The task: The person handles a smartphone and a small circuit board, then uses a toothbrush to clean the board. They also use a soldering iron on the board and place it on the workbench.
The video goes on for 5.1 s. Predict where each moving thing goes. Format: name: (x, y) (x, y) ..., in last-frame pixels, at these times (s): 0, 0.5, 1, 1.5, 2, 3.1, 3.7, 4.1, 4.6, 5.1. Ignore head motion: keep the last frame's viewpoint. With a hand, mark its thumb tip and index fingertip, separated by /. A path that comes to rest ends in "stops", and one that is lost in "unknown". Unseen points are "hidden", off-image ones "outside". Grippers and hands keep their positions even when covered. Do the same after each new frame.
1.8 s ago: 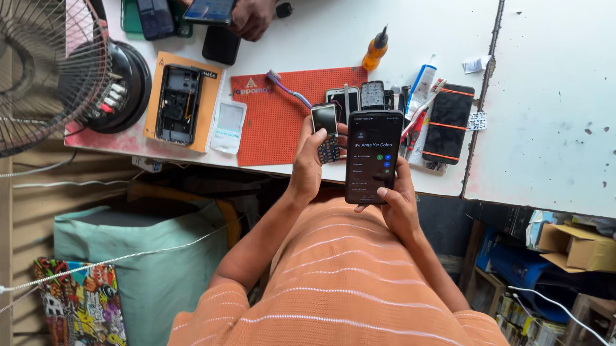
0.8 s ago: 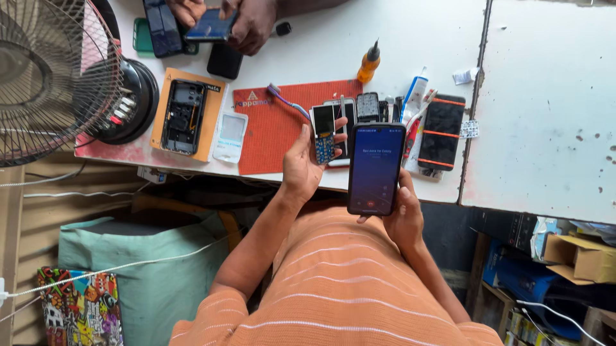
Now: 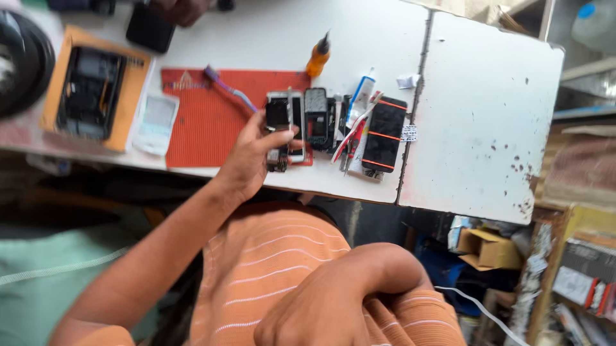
small phone circuit board: (278, 135) (270, 126) (252, 121) (244, 108) (294, 134) (303, 149) (306, 151) (308, 151) (306, 148) (301, 148)
yellow squeeze bottle with black nozzle: (319, 57) (319, 57) (325, 47) (376, 109) (434, 156) (362, 176) (370, 171) (362, 171) (351, 173) (360, 181)
left hand: (286, 131)/(283, 116) (257, 109)/(272, 98) (229, 104)/(253, 86) (193, 84)/(249, 75) (256, 103)/(304, 105) (259, 118)/(314, 114) (264, 122)/(323, 119) (267, 122)/(325, 118) (265, 122)/(322, 118) (259, 122)/(316, 118)

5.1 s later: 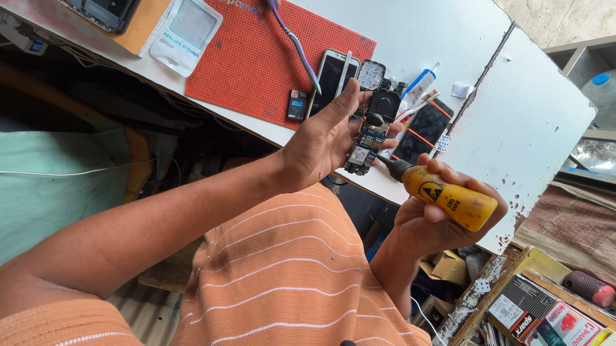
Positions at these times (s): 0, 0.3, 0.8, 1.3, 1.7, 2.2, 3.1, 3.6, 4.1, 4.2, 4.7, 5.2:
small phone circuit board: (372, 133) (371, 130) (369, 129) (370, 131) (364, 131) (362, 133) (338, 132) (298, 113) (279, 102) (283, 96) (295, 91) (282, 80)
yellow squeeze bottle with black nozzle: (443, 194) (442, 200) (443, 205) (440, 209) (439, 212) (438, 216) (451, 184) (435, 86) (408, 45) stops
purple and teal toothbrush: (294, 38) (294, 38) (294, 38) (294, 38) (294, 38) (294, 38) (294, 38) (294, 38) (294, 38) (294, 38) (296, 24) (364, 127)
left hand: (347, 88)/(392, 102) (344, 84)/(391, 98) (340, 80)/(391, 100) (340, 87)/(390, 102) (331, 79)/(376, 97) (328, 81)/(376, 99) (328, 85)/(353, 105) (302, 119)/(300, 88) (283, 108)/(279, 76) (286, 103)/(283, 70) (298, 97)/(300, 60) (282, 90)/(284, 49)
right hand: (436, 213)/(474, 188) (436, 219)/(473, 195) (435, 225)/(472, 200) (432, 229)/(469, 203) (431, 234)/(469, 209) (430, 236)/(466, 210) (445, 204)/(481, 178) (423, 95)/(453, 87) (406, 50)/(458, 33) (399, 61)/(444, 44) (305, 64)/(306, 39) (373, 140)/(376, 121)

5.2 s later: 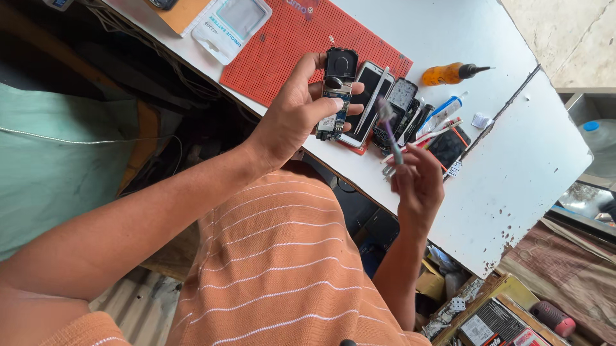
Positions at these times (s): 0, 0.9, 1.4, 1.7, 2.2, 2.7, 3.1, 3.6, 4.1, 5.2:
small phone circuit board: (336, 94) (371, 112) (372, 117) (371, 119) (379, 128) (377, 132) (370, 127) (368, 106) (371, 99) (371, 108)
purple and teal toothbrush: (396, 148) (388, 174) (388, 180) (386, 181) (395, 189) (396, 191) (379, 186) (373, 184) stops
left hand: (336, 105)/(342, 64) (363, 130)/(376, 86) (364, 131)/(378, 88) (364, 132)/(375, 89) (374, 141)/(387, 93) (373, 146)/(386, 98) (369, 135)/(373, 92) (372, 120)/(368, 79) (372, 112)/(368, 72) (371, 121)/(373, 84)
right hand: (402, 162)/(409, 145) (392, 194)/(400, 179) (392, 197)/(399, 182) (388, 201)/(395, 187) (400, 200)/(406, 187) (398, 199)/(402, 186) (383, 200)/(390, 187) (372, 202)/(383, 187) stops

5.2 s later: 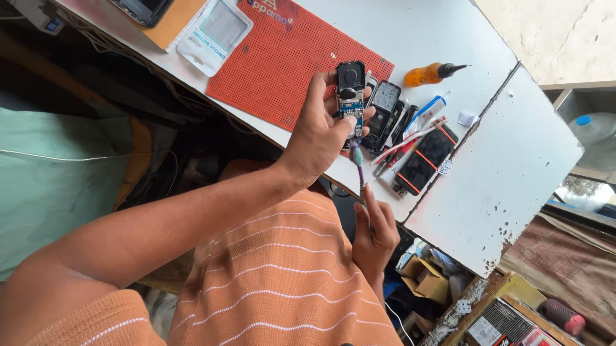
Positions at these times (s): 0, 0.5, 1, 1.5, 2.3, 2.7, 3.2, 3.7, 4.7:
small phone circuit board: (351, 106) (351, 101) (365, 135) (378, 150) (372, 143) (372, 142) (369, 152) (365, 156) (373, 160)
purple and teal toothbrush: (362, 179) (361, 178) (406, 195) (396, 198) (401, 191) (395, 188) (401, 176) (376, 188) (407, 186)
left hand: (353, 118)/(351, 82) (352, 115)/(351, 78) (354, 153)/(367, 108) (368, 169)/(385, 125) (362, 159)/(379, 116) (364, 157)/(378, 114) (379, 129)/(384, 125) (376, 122)/(383, 133) (366, 184)/(385, 133)
right hand: (361, 202)/(372, 182) (358, 203)/(369, 184) (414, 203)/(420, 192) (409, 198)/(413, 191) (406, 194)/(413, 188) (405, 190)/(410, 181) (401, 187)/(407, 179) (397, 191)/(402, 181) (406, 192)/(414, 182)

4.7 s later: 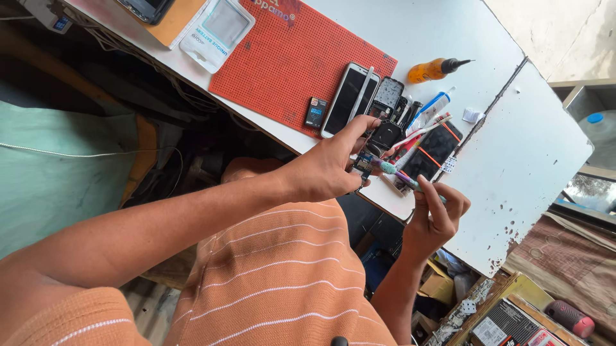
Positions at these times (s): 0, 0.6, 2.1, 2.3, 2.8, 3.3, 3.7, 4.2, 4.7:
purple and teal toothbrush: (408, 181) (401, 183) (398, 183) (397, 180) (403, 187) (398, 187) (391, 187) (395, 187) (411, 184)
left hand: (365, 178)/(385, 127) (366, 176)/(383, 124) (364, 185)/(386, 137) (361, 187)/(389, 140) (363, 185)/(388, 135) (360, 183)/(384, 132) (362, 181)/(385, 130) (363, 184)/(388, 133) (365, 186)/(389, 137)

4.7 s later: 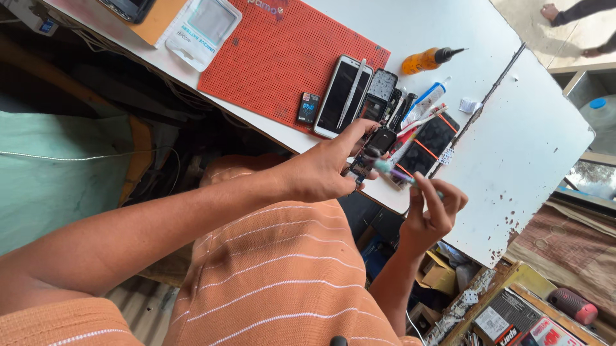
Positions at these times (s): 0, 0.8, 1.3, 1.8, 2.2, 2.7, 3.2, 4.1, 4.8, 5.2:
small phone circuit board: (369, 156) (374, 156) (373, 152) (374, 153) (371, 155) (374, 155) (373, 154) (369, 140) (366, 140) (362, 135)
purple and teal toothbrush: (406, 178) (399, 181) (397, 187) (384, 180) (396, 176) (401, 176) (390, 183) (391, 182) (374, 183) (392, 183)
left hand: (358, 181)/(381, 130) (359, 182)/(388, 131) (360, 179)/(388, 125) (362, 179)/(387, 127) (358, 180)/(386, 129) (360, 180)/(385, 129) (360, 179)/(385, 125) (367, 160)/(383, 109) (369, 147)/(375, 107) (357, 154)/(370, 103)
right hand: (405, 189)/(414, 180) (403, 190)/(412, 180) (396, 191)/(406, 182) (391, 189)/(401, 180) (394, 185)/(403, 176) (401, 186)/(409, 177) (401, 185)/(409, 175) (400, 187)/(409, 177) (394, 186)/(403, 176) (393, 191)/(404, 181)

